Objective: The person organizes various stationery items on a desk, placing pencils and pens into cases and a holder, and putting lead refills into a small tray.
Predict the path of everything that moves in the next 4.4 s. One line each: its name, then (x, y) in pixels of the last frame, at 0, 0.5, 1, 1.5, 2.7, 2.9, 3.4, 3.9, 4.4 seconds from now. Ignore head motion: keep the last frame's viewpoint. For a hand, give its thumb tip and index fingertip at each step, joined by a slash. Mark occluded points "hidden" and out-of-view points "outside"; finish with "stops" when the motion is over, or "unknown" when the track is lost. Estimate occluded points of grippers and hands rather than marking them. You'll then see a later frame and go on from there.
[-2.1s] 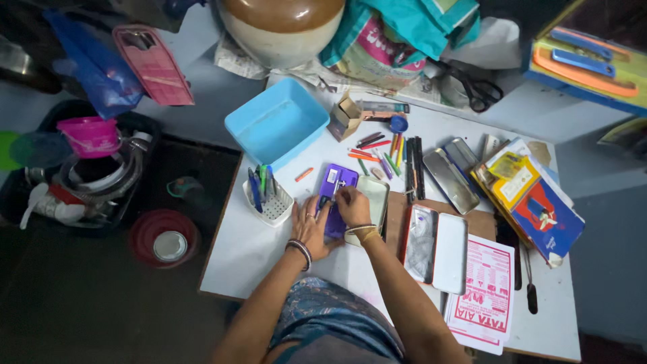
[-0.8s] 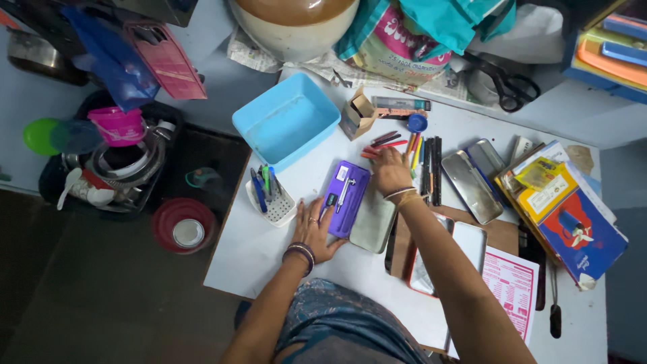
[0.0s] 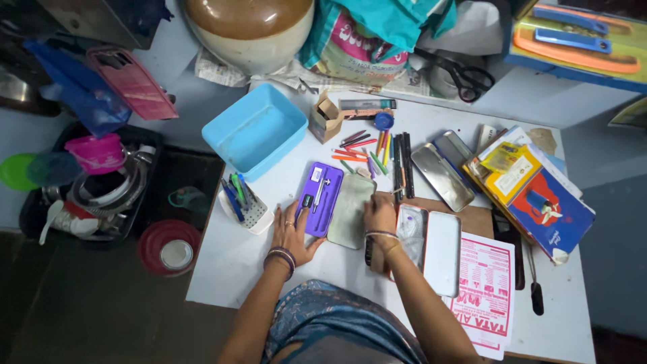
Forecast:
purple geometry box with hinged lid: (333, 203) (329, 207) (327, 207) (325, 208) (314, 195) stops
left hand: (323, 239)/(304, 207) (321, 243)/(302, 209) (319, 245)/(296, 206) (319, 246)/(294, 206) (310, 243)/(288, 204) (312, 246)/(296, 213) (307, 242)/(284, 200) (308, 245)/(286, 201) (310, 244)/(291, 203)
right hand: (367, 203)/(372, 198) (364, 212)/(371, 208) (364, 231)/(372, 227) (362, 235)/(372, 229) (303, 222)/(322, 200) (290, 219)/(306, 199) (295, 218)/(303, 200) (295, 223)/(302, 202) (294, 227)/(299, 208)

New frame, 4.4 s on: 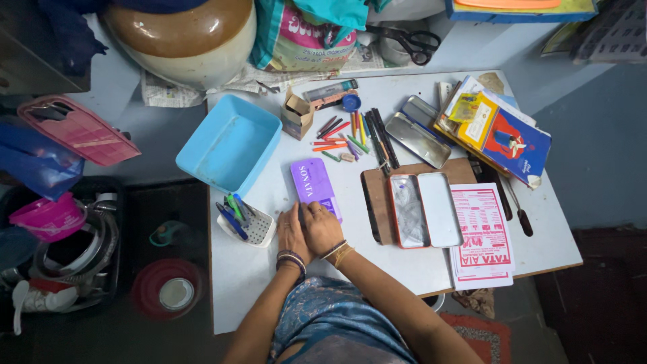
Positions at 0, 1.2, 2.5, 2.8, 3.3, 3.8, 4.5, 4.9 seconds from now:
purple geometry box with hinged lid: (315, 188) (316, 195) (319, 193) (319, 192) (322, 190) (330, 188) stops
left hand: (321, 235)/(294, 201) (325, 231)/(299, 207) (330, 233)/(302, 203) (328, 236)/(302, 204) (344, 248)/(325, 207) (369, 247)/(358, 200) (339, 240)/(309, 195) (336, 236)/(307, 196)
right hand: (304, 223)/(304, 204) (370, 195)/(370, 189) (360, 175)/(361, 173) (336, 196)/(336, 193) (348, 199)/(349, 197) (368, 185)/(362, 186) (373, 189)/(373, 189) (365, 194)/(371, 185)

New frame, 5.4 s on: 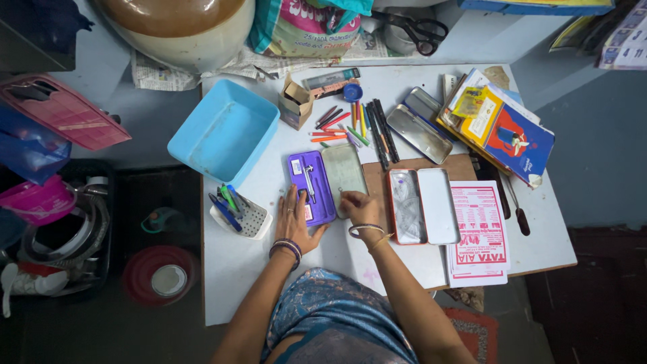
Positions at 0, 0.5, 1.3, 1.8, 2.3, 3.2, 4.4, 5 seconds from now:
thin metal divider: hidden hidden hidden hidden hidden hidden (344, 145) (350, 174)
left hand: (325, 227)/(301, 190) (325, 225)/(301, 190) (324, 228)/(299, 190) (323, 229)/(298, 190) (327, 229)/(299, 192) (324, 228)/(297, 194) (337, 137)/(335, 134) (348, 167)/(345, 164)
right hand: (344, 200)/(344, 196) (335, 199)/(336, 198) (333, 194)/(334, 191) (324, 190)/(323, 188) (337, 186)/(338, 183) (350, 144)/(352, 143) (350, 153)/(351, 154) (352, 160)/(353, 159)

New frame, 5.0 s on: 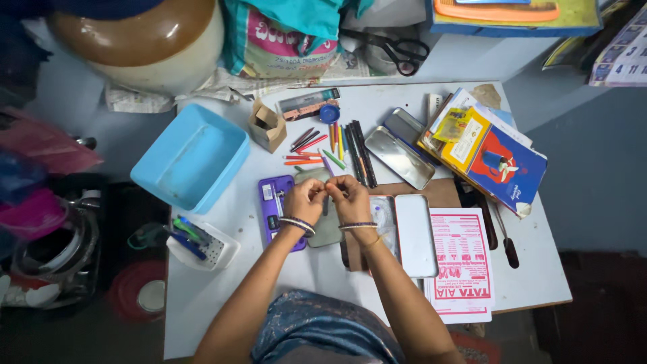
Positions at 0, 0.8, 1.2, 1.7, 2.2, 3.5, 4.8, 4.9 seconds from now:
thin metal divider: (327, 200) (321, 209) (312, 212) (312, 220) (317, 226) (311, 223) (304, 223) (303, 223)
left hand: (325, 192)/(323, 189) (314, 215)/(314, 208) (312, 214)/(310, 204) (311, 220)/(311, 214) (318, 226)/(316, 218) (308, 225)/(307, 215) (302, 218)/(300, 213) (302, 217)/(299, 212)
right hand: (328, 186)/(329, 184) (326, 205)/(325, 204) (316, 227)/(313, 219) (314, 232)/(315, 224) (320, 221)/(320, 216) (310, 226)/(312, 217) (308, 215)/(308, 213) (309, 215)/(308, 212)

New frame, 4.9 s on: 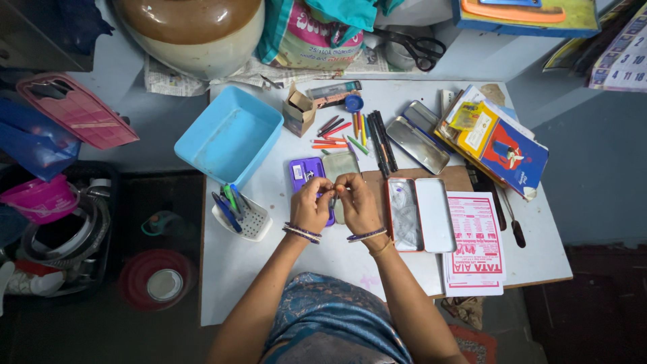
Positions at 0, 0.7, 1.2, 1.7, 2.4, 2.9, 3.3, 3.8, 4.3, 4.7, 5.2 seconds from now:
thin metal divider: (333, 196) (333, 171) (324, 173) (325, 174) (331, 175) (329, 175) (328, 175) (327, 181) (325, 182) (324, 184) (337, 192)
left hand: (331, 190)/(328, 185) (329, 168)/(327, 163) (323, 161)/(321, 159) (320, 165)/(318, 161) (342, 187)/(332, 160) (338, 187)/(331, 160) (337, 183)/(332, 161) (331, 178)/(330, 162) (329, 176)/(329, 169) (326, 176)/(328, 172) (306, 182)/(301, 175)
right hand: (339, 187)/(338, 185) (337, 167)/(338, 166) (339, 171)/(341, 171) (345, 187)/(354, 170) (343, 195)/(336, 190) (342, 197)/(337, 196) (340, 197)/(336, 193) (335, 198)/(330, 188) (333, 200)/(328, 193) (331, 201)/(327, 195) (337, 205)/(335, 206)

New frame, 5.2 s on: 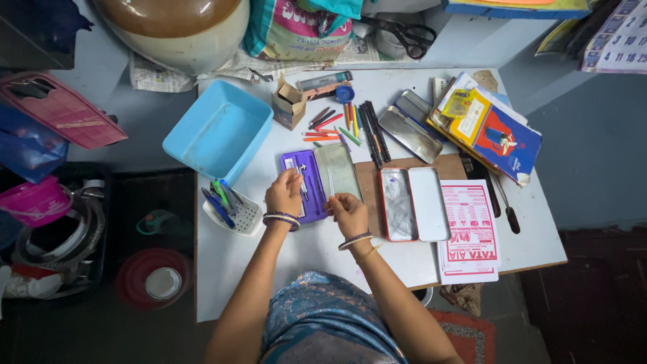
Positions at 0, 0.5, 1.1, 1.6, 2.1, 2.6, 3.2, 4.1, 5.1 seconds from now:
purple geometry box with hinged lid: (316, 183) (314, 183) (315, 182) (314, 183) (315, 184) (318, 185) (325, 180) (335, 181) (330, 178)
thin metal divider: (332, 186) (315, 191) stops
left hand: (299, 177)/(294, 170) (301, 203)/(297, 186) (300, 206)/(296, 188) (298, 205)/(295, 189) (295, 206)/(294, 185) (293, 209)/(293, 183) (325, 205)/(306, 182) (324, 208)/(294, 183) (316, 210)/(284, 184)
right hand: (332, 199)/(330, 200) (321, 202)/(323, 200) (318, 200)/(319, 198) (318, 201)/(320, 200) (316, 202)/(320, 201) (314, 204)/(318, 202) (333, 203)/(332, 200) (351, 199)/(356, 185) (351, 192)/(357, 175)

